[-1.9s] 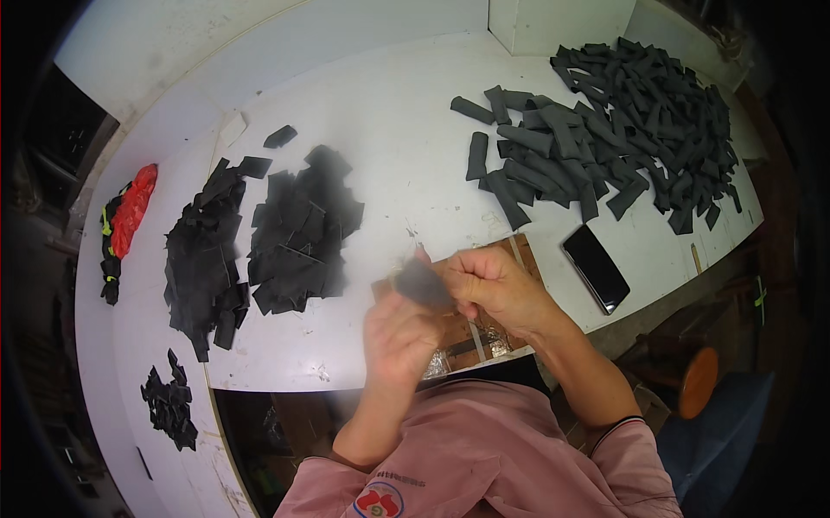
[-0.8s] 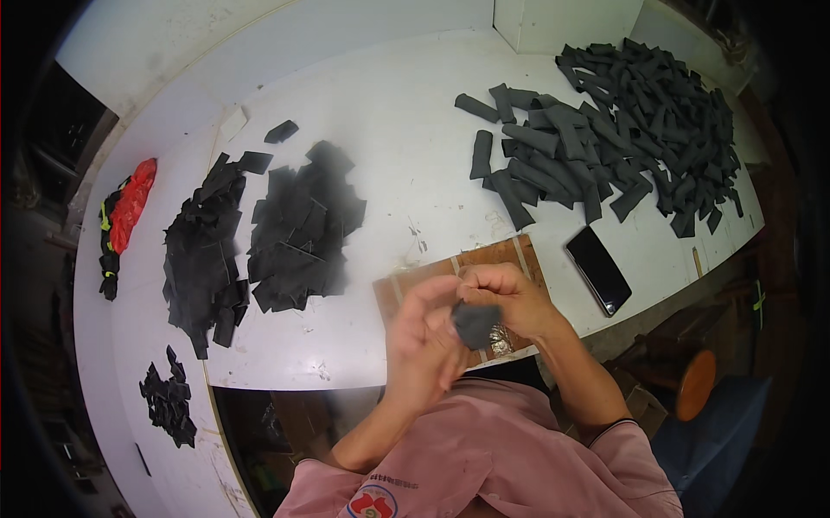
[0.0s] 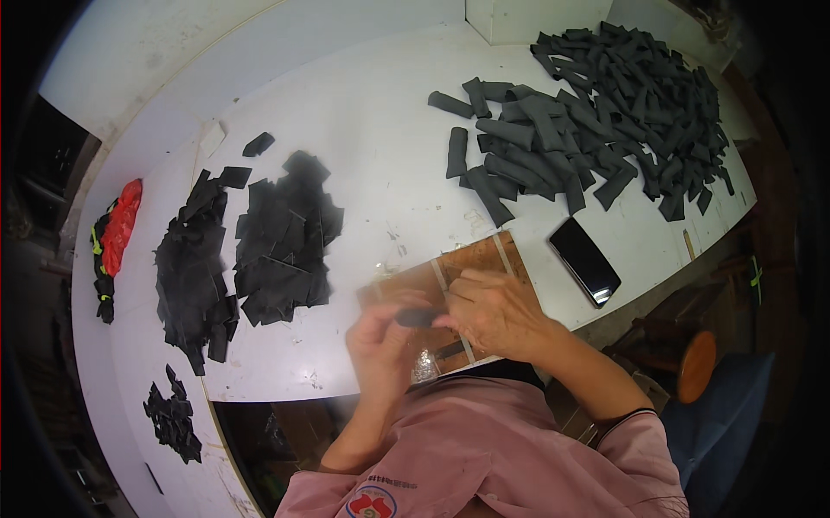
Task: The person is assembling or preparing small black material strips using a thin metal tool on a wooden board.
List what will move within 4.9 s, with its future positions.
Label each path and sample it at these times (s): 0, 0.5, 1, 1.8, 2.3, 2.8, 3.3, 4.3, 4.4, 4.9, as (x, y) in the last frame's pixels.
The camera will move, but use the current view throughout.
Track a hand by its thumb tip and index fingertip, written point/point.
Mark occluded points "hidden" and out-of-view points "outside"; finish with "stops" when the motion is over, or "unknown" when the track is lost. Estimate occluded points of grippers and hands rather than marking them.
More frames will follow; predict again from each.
dark fabric sleeve: (418, 317) (448, 317) (451, 334) (431, 331) (550, 145) hidden hidden hidden hidden hidden
dark fabric sleeve: (258, 144) (258, 144) (258, 144) (258, 144) (258, 144) (266, 147) (273, 151) (315, 167) (312, 162) (368, 208)
dark fabric sleeve: hidden hidden hidden hidden hidden hidden hidden (323, 161) (317, 157) (386, 207)
dark fabric sleeve: (235, 176) (235, 176) (235, 176) (235, 176) (235, 176) (235, 176) (243, 160) (299, 165) (295, 167) (362, 204)
left hand: (410, 325)/(413, 312) (463, 331)/(459, 319) (451, 335)/(456, 314) (391, 333)/(399, 321) (287, 191)/(277, 184) (277, 154)/(261, 147) (269, 156)/(268, 155) (316, 184)/(311, 179) (316, 182)/(312, 178) (355, 238)/(364, 218)
right hand: (440, 331)/(465, 315) (448, 325)/(447, 313) (458, 320)/(438, 304) (444, 335)/(461, 327) (527, 193)/(515, 192) (507, 247)/(509, 247) (507, 248)/(507, 248) (504, 245)/(505, 245) stops

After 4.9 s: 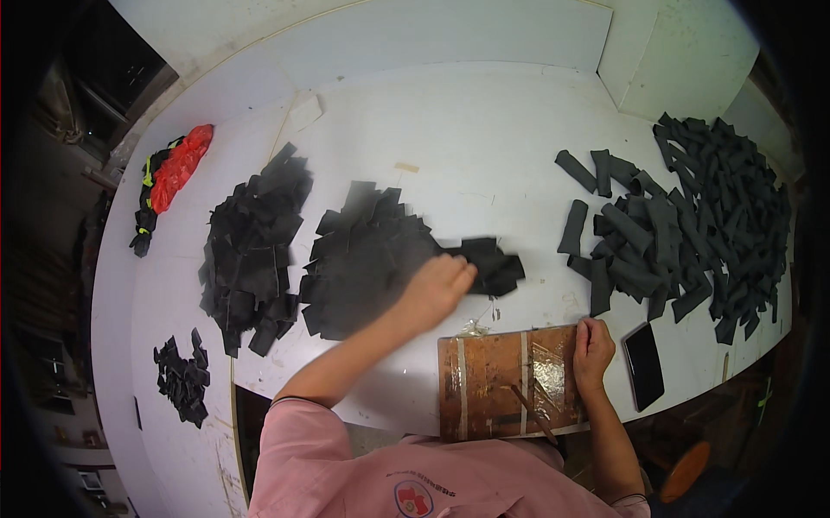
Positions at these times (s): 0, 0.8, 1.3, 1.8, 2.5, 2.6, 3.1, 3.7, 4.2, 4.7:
dark fabric sleeve: (480, 263) (439, 345) (441, 363) (444, 413) (435, 423) (436, 427) (448, 435) (479, 419) (503, 466) (548, 481)
dark fabric sleeve: (503, 272) (484, 314) stops
dark fabric sleeve: (456, 256) (438, 308) stops
dark fabric sleeve: (482, 265) hidden hidden (431, 348) stops
dark fabric sleeve: (477, 259) (449, 339) (448, 356) (455, 378) stops
left hand: (454, 286)/(471, 270) (411, 348)/(408, 336) (418, 357)/(419, 353) (403, 378)/(408, 369) (418, 409)/(423, 400) (420, 414)/(425, 408) (445, 428)/(442, 425) (457, 432)/(453, 419) (496, 452)/(500, 441) (528, 466)/(545, 427)
right hand: (584, 325)/(585, 325) (589, 330)/(589, 329) (513, 430)/(510, 425) (454, 392)/(453, 385) (449, 402)/(452, 397) (449, 410)/(451, 403) (464, 426)/(466, 420) (482, 430)/(479, 432) (513, 449)/(519, 448) (560, 430)/(557, 432)

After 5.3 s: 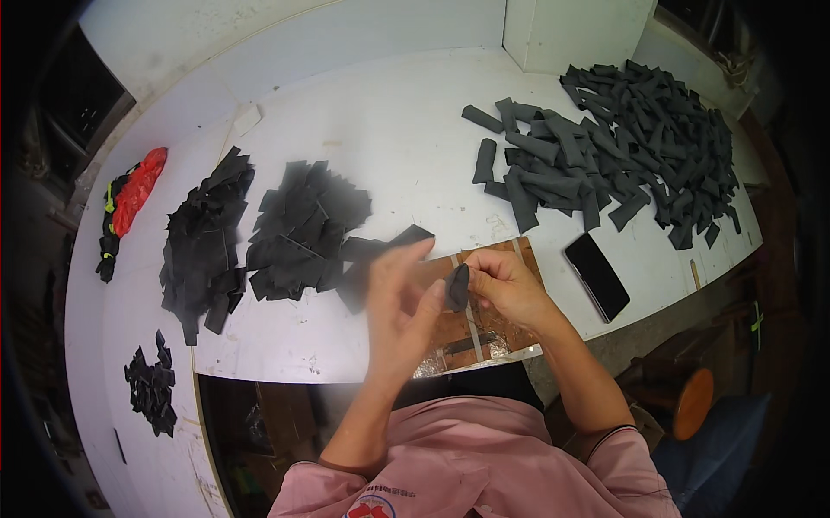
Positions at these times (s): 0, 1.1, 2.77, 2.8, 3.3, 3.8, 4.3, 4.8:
dark fabric sleeve: (412, 241) (412, 241) (452, 381) (454, 383) (458, 329) (451, 325) (461, 384) (445, 304)
left hand: (436, 288)/(432, 255) (465, 292)/(463, 269) (415, 347)/(432, 344) (419, 349)/(435, 346) (441, 357)/(439, 350) (440, 358)/(436, 331) (450, 396)/(468, 344) (420, 275)/(440, 259)
right hand: (461, 273)/(459, 287) (474, 298)/(482, 298) (465, 371)/(465, 360) (467, 372)/(465, 361) (456, 359)/(461, 341) (458, 358)/(463, 361) (468, 342)/(470, 353) (467, 265)/(470, 282)

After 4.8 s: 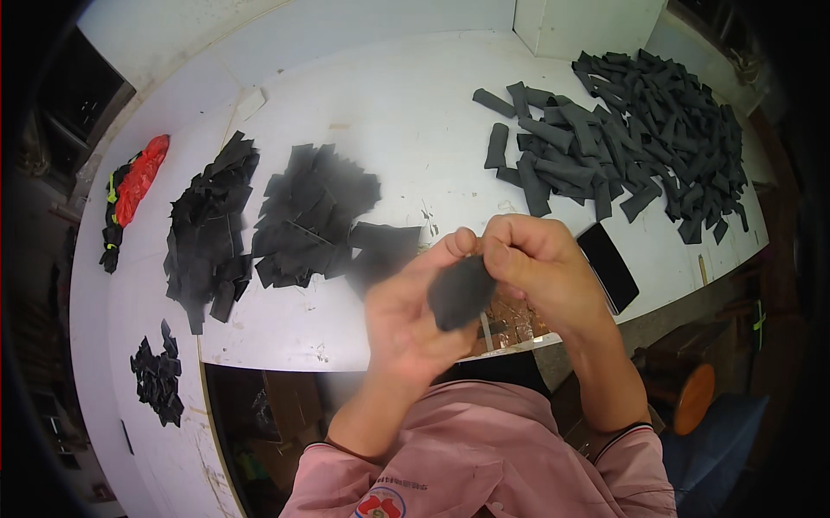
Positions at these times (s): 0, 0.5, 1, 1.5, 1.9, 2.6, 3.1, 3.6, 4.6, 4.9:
dark fabric sleeve: (460, 293) (486, 282) (465, 266) (449, 255) hidden hidden hidden hidden hidden hidden
dark fabric sleeve: (385, 238) (385, 238) (385, 238) (385, 238) (385, 235) (410, 284) (432, 368) (442, 375) (395, 315) (416, 304)
left hand: (438, 265)/(460, 249) (466, 280)/(467, 251) (474, 282)/(473, 260) (400, 254)/(409, 239) (393, 250)/(395, 234) (383, 317)/(382, 292) (410, 333)/(418, 323) (409, 358)/(416, 352) (413, 328)/(406, 317) (419, 344)/(415, 318)
right hand: (487, 255)/(488, 272) (483, 272)/(480, 281) (475, 297)/(490, 291) (488, 288)/(493, 283) (526, 250)/(517, 259) (415, 309)/(408, 302) (434, 362)/(440, 351) (438, 377)/(448, 358) (438, 329)/(431, 317) (436, 335)/(440, 337)

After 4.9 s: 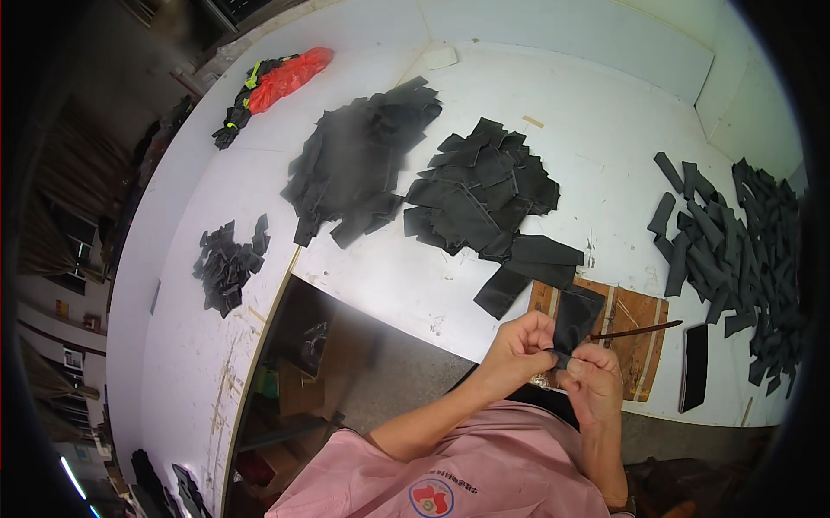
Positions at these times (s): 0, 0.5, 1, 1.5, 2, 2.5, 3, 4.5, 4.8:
dark fabric sleeve: (575, 324) (574, 384) (609, 362) (645, 325) (622, 315) (625, 306) (641, 324) hidden hidden
dark fabric sleeve: (546, 251) (546, 251) (546, 251) (546, 251) (546, 251) (546, 251) (546, 251) (561, 248) (558, 239)
left hand: (557, 360)/(566, 335) (564, 389)/(589, 353) (596, 360)/(602, 344) (629, 304)/(660, 293) (606, 305)/(631, 288) (625, 314)/(625, 308) (653, 340)/(653, 333) (548, 246)/(549, 242) (551, 245)/(551, 239)
right hand: (573, 359)/(574, 362) (591, 364)/(584, 372) (620, 370)/(625, 372) (664, 314)/(655, 329) (632, 311)/(625, 325) (619, 335)/(640, 321) (622, 336)/(621, 321) (642, 353)/(630, 357) (580, 373)/(576, 373)

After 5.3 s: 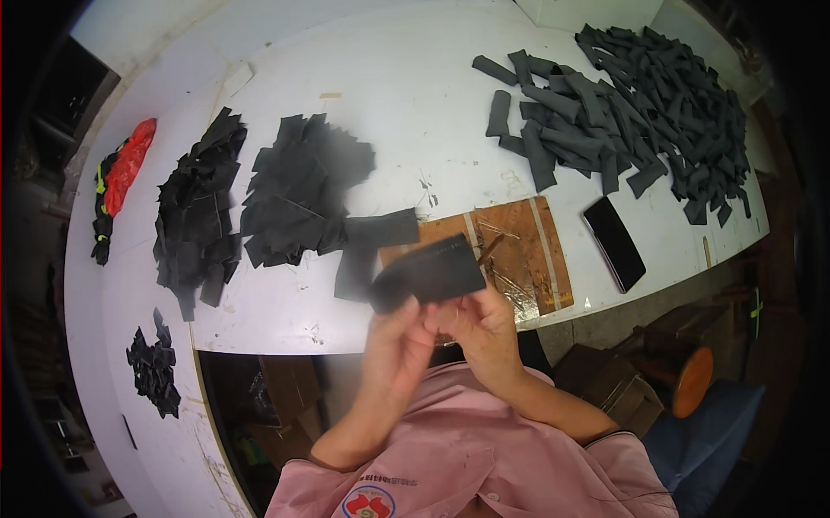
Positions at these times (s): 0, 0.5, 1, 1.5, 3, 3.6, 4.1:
dark fabric sleeve: (428, 273) (449, 357) (469, 384) (437, 314) (463, 342) (483, 318) (470, 255)
left hand: (405, 296)/(411, 282) (445, 315)/(457, 300) (444, 356)/(451, 350) (449, 332)/(447, 330) (460, 356)/(467, 291) (458, 322)/(459, 269) (450, 249)/(472, 218)
right hand: (436, 315)/(439, 285) (459, 350)/(462, 331) (462, 380)/(467, 358) (443, 359)/(463, 320) (482, 323)/(485, 327) (503, 284)/(509, 298) (492, 228)/(490, 252)

